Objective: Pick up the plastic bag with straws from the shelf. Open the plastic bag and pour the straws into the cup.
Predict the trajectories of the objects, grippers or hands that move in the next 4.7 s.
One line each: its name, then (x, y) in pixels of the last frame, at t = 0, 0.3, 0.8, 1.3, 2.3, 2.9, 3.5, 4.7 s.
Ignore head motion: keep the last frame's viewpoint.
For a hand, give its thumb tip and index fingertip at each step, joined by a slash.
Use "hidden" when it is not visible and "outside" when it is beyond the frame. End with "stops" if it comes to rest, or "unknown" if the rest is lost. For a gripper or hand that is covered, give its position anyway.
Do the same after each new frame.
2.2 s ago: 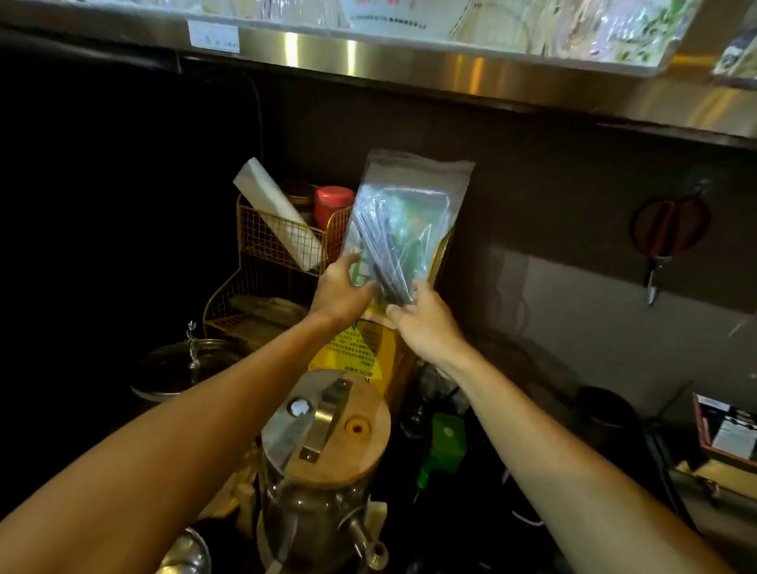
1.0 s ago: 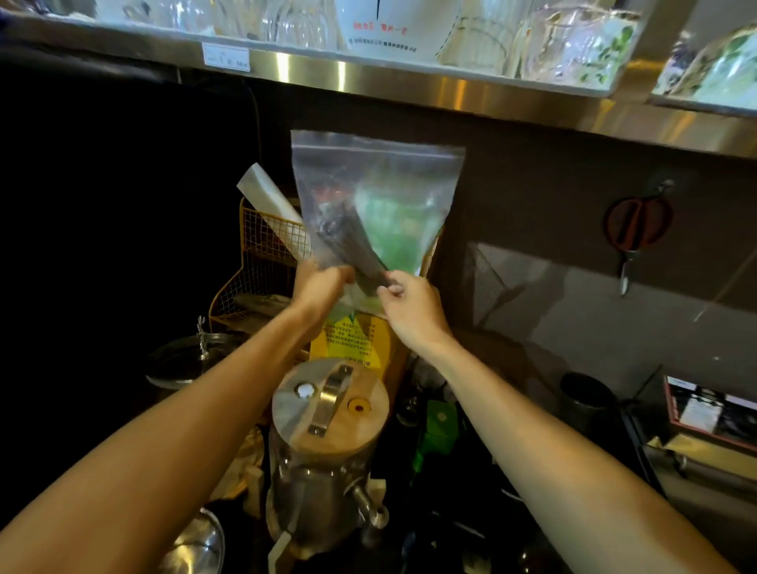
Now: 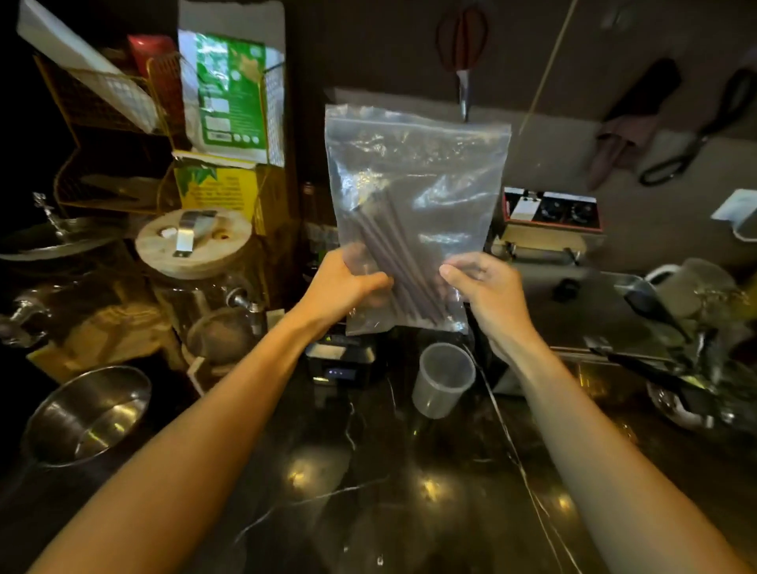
clear zip plastic bag: (412, 219) (447, 317) (447, 410) (448, 419) (455, 438) (460, 451) (464, 439) (492, 440)
bunch of wrapped brown straws: (396, 258) (428, 354) (437, 438) (446, 446) (450, 459) (455, 472) (458, 463) (478, 467)
left hand: (388, 279)/(393, 256) (423, 362)/(418, 341) (426, 432)/(419, 404) (424, 413)/(420, 386) (449, 395)/(456, 394) (453, 408)/(450, 420) (443, 398)/(445, 412) (457, 421)/(464, 421)
right hand: (444, 274)/(442, 272) (479, 369)/(477, 369) (478, 451)/(478, 448) (491, 390)/(487, 403) (463, 390)/(465, 402) (464, 397)/(457, 415) (477, 416)/(476, 431) (540, 443)/(538, 465)

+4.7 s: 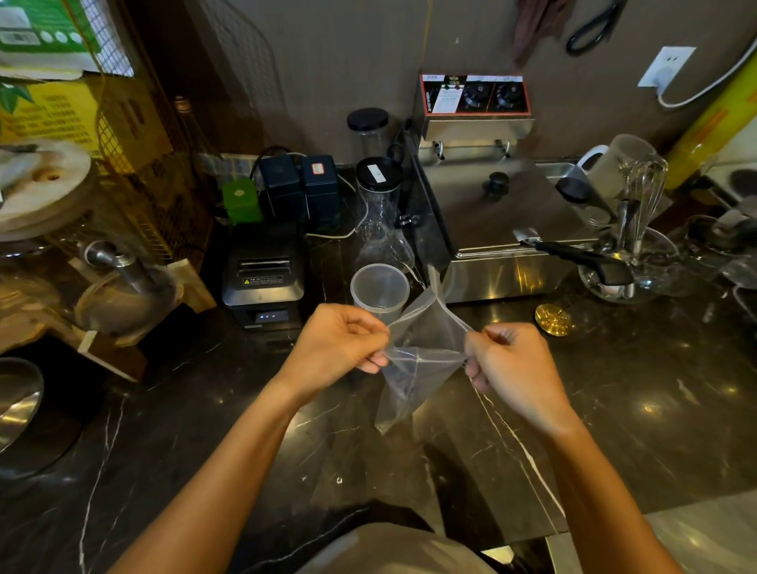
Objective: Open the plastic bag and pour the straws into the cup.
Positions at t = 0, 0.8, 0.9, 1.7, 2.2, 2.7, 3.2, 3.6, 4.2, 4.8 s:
clear zip plastic bag: (420, 353) (422, 358) (425, 357) (421, 382) (428, 354) (435, 298) (456, 255) (456, 249) (444, 234) (435, 214)
bunch of wrapped brown straws: (408, 381) (412, 374) (413, 375) (421, 396) (435, 384) (439, 338) (484, 279) (485, 262) (465, 251) (449, 236)
left hand: (384, 342)/(390, 340) (400, 325)/(397, 333) (392, 324)/(386, 333) (433, 327)/(444, 330) (422, 328)/(441, 316) (417, 250)/(435, 236) (366, 235)/(369, 228) (359, 254)/(360, 251) (354, 265)/(355, 263) (351, 264)/(354, 265)
right hand: (467, 345)/(465, 367) (453, 332)/(459, 345) (462, 332)/(469, 346) (438, 338)/(431, 353) (476, 381)/(472, 382) (481, 347)/(467, 344) (534, 286)/(527, 278) (544, 257)/(531, 244) (527, 216)/(520, 205) (512, 178)/(504, 167)

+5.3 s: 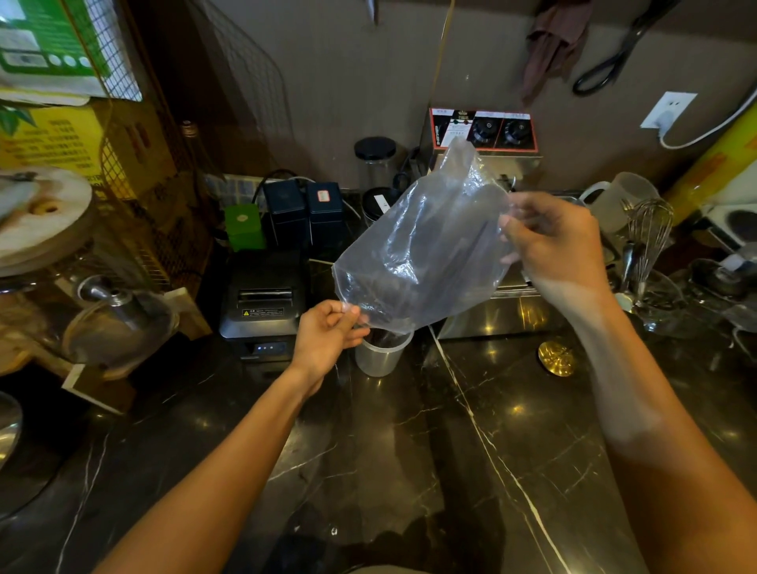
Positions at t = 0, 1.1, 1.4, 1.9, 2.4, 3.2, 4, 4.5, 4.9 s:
clear zip plastic bag: (431, 245) (406, 228) (401, 234) (403, 218) (430, 234) (442, 241) (453, 236) (444, 230) (447, 220)
bunch of wrapped brown straws: (420, 290) (386, 306) (383, 314) stops
left hand: (356, 310)/(358, 314) (350, 309)/(355, 313) (350, 317)/(355, 322) (348, 301)/(353, 305) (359, 303)/(360, 304) (357, 283)/(361, 286) (395, 300)/(414, 303) (390, 304)/(408, 303) (378, 290)/(396, 284)
right hand: (502, 217)/(494, 196) (480, 178)/(469, 165) (462, 181)/(451, 187) (481, 169)/(476, 170) (507, 196)/(505, 199) (516, 214)/(521, 216) (519, 199)/(522, 202) (515, 196)/(514, 201) (526, 181)/(525, 180)

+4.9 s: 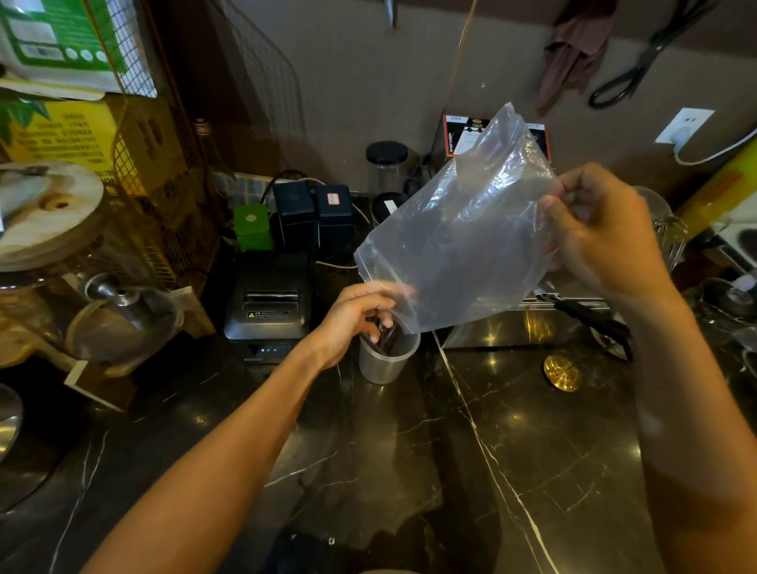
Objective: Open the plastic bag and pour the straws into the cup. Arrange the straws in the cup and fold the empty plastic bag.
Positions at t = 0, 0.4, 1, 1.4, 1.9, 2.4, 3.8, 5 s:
clear zip plastic bag: (464, 233) (475, 229) (576, 272) (713, 412) (612, 496) (567, 469) (518, 455) (518, 455)
bunch of wrapped brown straws: (388, 328) (388, 328) (388, 328) (388, 328) (388, 328) (388, 328) (391, 316) (386, 361)
left hand: (386, 299)/(405, 293) (390, 296)/(400, 289) (390, 289)/(400, 290) (445, 321)/(459, 320) (443, 398)/(460, 408) (460, 417)/(459, 400) (365, 342)/(353, 323) (379, 355)/(377, 362)
right hand: (545, 196)/(543, 195) (549, 193)/(553, 193) (638, 211)/(639, 207) (733, 332)/(725, 338) (633, 481)/(621, 484) (584, 472)/(579, 483) (408, 339)/(407, 335) (394, 347)/(399, 347)

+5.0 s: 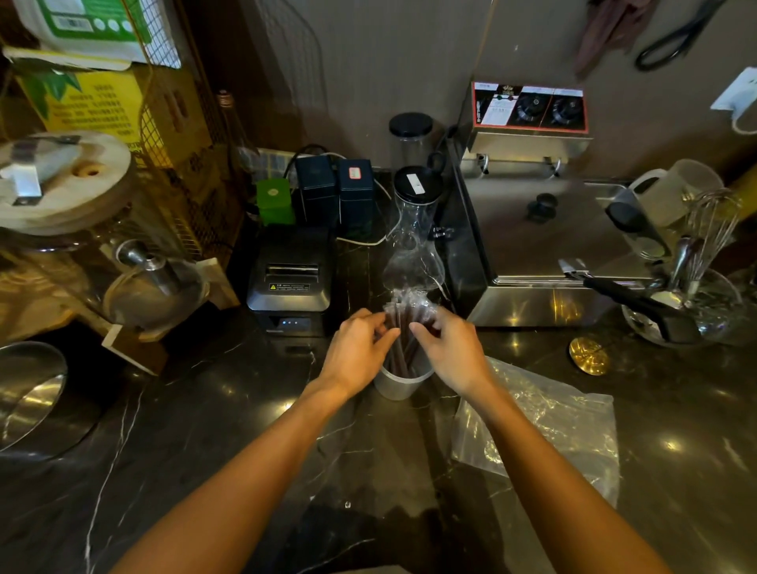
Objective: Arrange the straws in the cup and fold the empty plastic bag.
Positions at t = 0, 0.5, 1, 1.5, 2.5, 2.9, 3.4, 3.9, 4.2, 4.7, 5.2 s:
single wrapped brown straw: hidden hidden hidden hidden (471, 281) (427, 295) (407, 293) hidden hidden hidden hidden
left hand: (397, 329)/(395, 336) (398, 313)/(391, 322) (393, 332)/(392, 316) (401, 320)/(395, 312) (390, 319)/(388, 293) (420, 319)/(419, 274) (420, 296)/(414, 304) (408, 331)/(402, 345) (403, 327)/(396, 343) (392, 330)/(386, 343) (381, 328)/(371, 326)
right hand: (413, 321)/(418, 322) (412, 308)/(409, 307) (417, 327)/(422, 325) (417, 322)/(428, 341) (486, 257)/(482, 273) (463, 274)/(458, 276) (432, 301)/(431, 307) (420, 326)/(421, 335) (419, 324)/(423, 334) (422, 327)/(433, 332) (432, 338)/(432, 340)

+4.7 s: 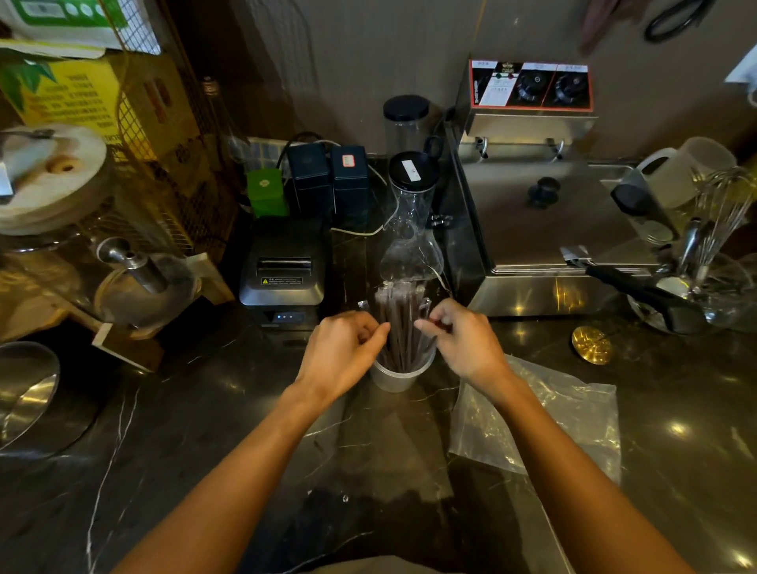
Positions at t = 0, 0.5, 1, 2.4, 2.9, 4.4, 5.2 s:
clear zip plastic bag: (541, 418) (541, 418) (541, 418) (541, 418) (541, 418) (560, 424) (548, 427)
bunch of wrapped brown straws: (402, 327) (399, 327) (401, 325) (411, 282) (409, 252) (414, 256) (414, 256)
translucent plastic cup: (399, 366) (399, 366) (399, 366) (406, 319) (409, 287) (414, 295) (414, 295)
left hand: (386, 324)/(380, 337) (375, 321)/(365, 320) (390, 301)/(395, 285) (381, 294)/(385, 286) (383, 268)/(382, 262) (499, 414)/(493, 421) (487, 356)/(484, 329)
right hand: (418, 320)/(428, 325) (427, 331)/(427, 333) (419, 315)/(426, 322) (437, 294)/(435, 298) (438, 273)/(434, 269) (502, 478)/(526, 417) (576, 413)/(545, 399)

